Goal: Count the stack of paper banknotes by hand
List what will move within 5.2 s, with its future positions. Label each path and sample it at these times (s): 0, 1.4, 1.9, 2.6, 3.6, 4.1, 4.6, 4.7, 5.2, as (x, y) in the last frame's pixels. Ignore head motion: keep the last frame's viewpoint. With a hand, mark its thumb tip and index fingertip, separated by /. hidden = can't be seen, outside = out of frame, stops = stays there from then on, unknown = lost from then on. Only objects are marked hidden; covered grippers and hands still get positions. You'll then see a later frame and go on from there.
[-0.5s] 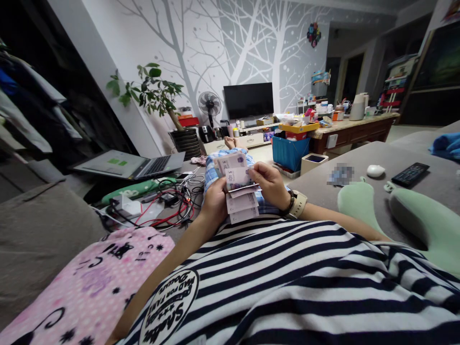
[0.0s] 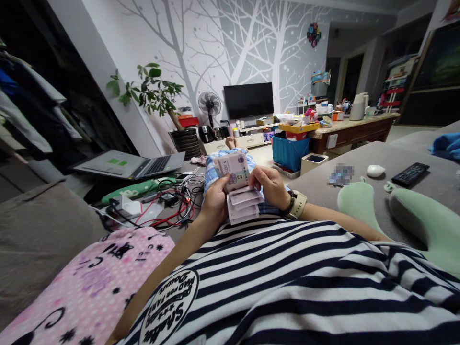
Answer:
left hand: (233, 169)/(235, 164) (238, 171)/(239, 168) (235, 167)/(239, 164) (236, 169)/(239, 164) (240, 178)/(236, 164) (236, 171)/(235, 166) (238, 172)/(236, 166) stops
right hand: (252, 166)/(253, 186) (243, 166)/(250, 175) (246, 164)/(254, 178) (246, 165)/(254, 179) (238, 168)/(255, 175) stops

